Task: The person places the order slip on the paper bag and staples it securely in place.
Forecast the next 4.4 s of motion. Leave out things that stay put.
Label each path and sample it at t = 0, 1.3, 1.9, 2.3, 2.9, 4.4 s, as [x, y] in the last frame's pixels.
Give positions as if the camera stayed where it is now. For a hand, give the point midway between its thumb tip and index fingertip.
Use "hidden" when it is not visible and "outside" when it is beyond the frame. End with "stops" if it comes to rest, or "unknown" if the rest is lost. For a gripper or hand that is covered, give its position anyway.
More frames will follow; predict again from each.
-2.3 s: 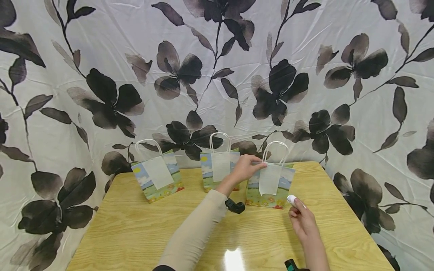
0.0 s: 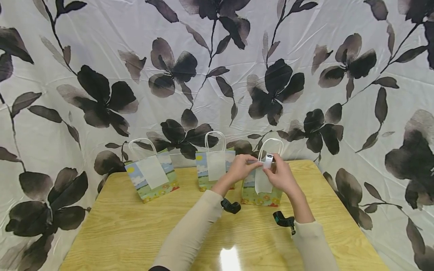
small white stapler: [269, 161] [268, 161] [270, 161] [270, 161] [275, 164] [296, 209]
right hand: [258, 164] [258, 163] [258, 165] [257, 165] [261, 164] [284, 207]

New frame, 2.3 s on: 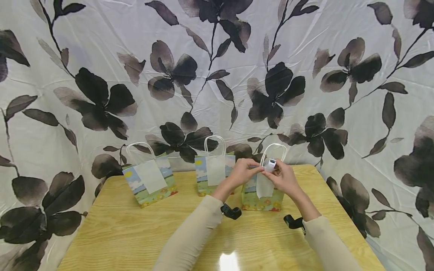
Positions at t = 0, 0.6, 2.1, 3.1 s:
small white stapler: [271, 166] [276, 169] [297, 215] [302, 224]
left hand: [256, 168] [256, 168] [253, 162] [205, 215]
right hand: [257, 169] [262, 168] [285, 212] [291, 223]

